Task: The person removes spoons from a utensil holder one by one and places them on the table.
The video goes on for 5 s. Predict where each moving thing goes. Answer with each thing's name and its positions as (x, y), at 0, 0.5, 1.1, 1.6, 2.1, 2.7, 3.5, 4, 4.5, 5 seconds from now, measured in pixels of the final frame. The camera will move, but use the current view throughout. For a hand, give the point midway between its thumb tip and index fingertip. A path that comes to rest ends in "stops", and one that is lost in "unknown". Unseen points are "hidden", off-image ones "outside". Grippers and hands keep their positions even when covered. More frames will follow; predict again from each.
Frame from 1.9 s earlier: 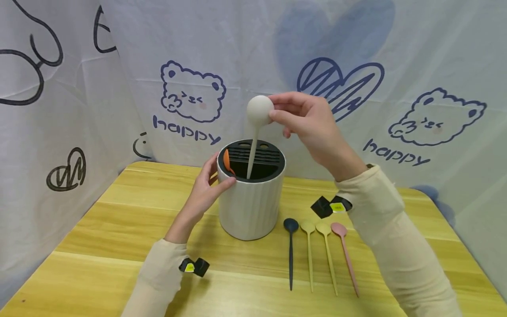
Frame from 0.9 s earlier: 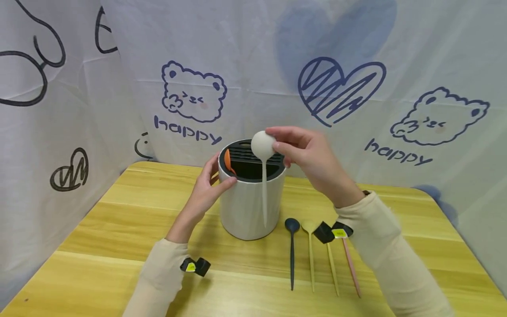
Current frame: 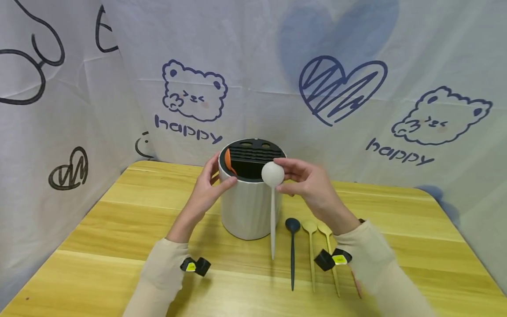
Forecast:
white plastic spoon: (273, 206) (279, 222) (289, 237) (318, 232) (341, 242) (358, 245) (364, 249) (365, 252) stops
right hand: (272, 175) (275, 191) (285, 203) (310, 200) (330, 209) (344, 211) (349, 216) (350, 220) stops

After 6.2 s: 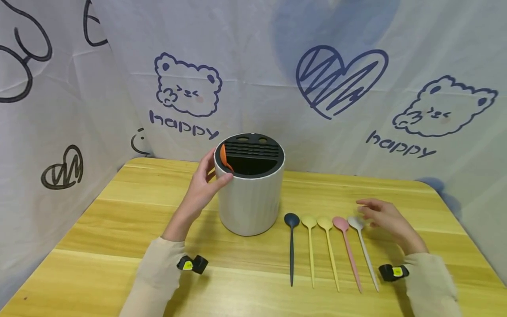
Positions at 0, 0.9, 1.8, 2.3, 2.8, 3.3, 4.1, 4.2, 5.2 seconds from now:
right hand: (350, 202) (339, 196) (310, 193) (291, 181) (268, 163) (249, 151) (226, 156) (225, 157) (230, 151)

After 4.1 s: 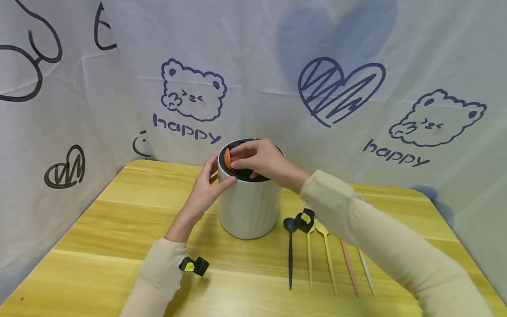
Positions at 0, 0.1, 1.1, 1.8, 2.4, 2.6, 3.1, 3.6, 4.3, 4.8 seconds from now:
orange plastic spoon: (227, 160) (227, 160) (232, 160) (241, 161) (244, 160) (246, 160) (248, 156) (251, 152) (258, 142) (266, 129)
right hand: (230, 160) (229, 160) (234, 154) (244, 149) (247, 145) (250, 142) (252, 136) (256, 127) (265, 112) (276, 99)

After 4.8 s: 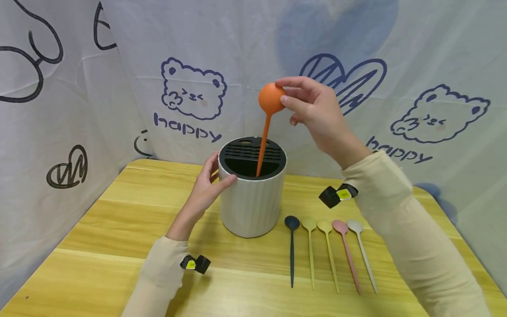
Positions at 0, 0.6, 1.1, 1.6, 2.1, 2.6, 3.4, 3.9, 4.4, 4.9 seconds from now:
orange plastic spoon: (266, 128) (274, 145) (280, 173) (283, 192) (290, 209) (300, 222) (343, 235) (362, 244) (378, 249) (382, 253)
right hand: (275, 97) (278, 113) (279, 142) (280, 159) (287, 176) (294, 189) (328, 200) (347, 208) (359, 216) (364, 221)

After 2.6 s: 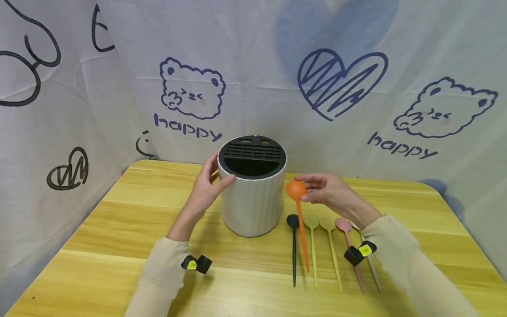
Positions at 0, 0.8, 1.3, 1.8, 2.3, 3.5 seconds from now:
orange plastic spoon: (301, 221) (345, 234) (365, 243) (381, 248) (386, 252) (383, 252)
right hand: (295, 187) (329, 198) (350, 206) (362, 214) (367, 219) (369, 217)

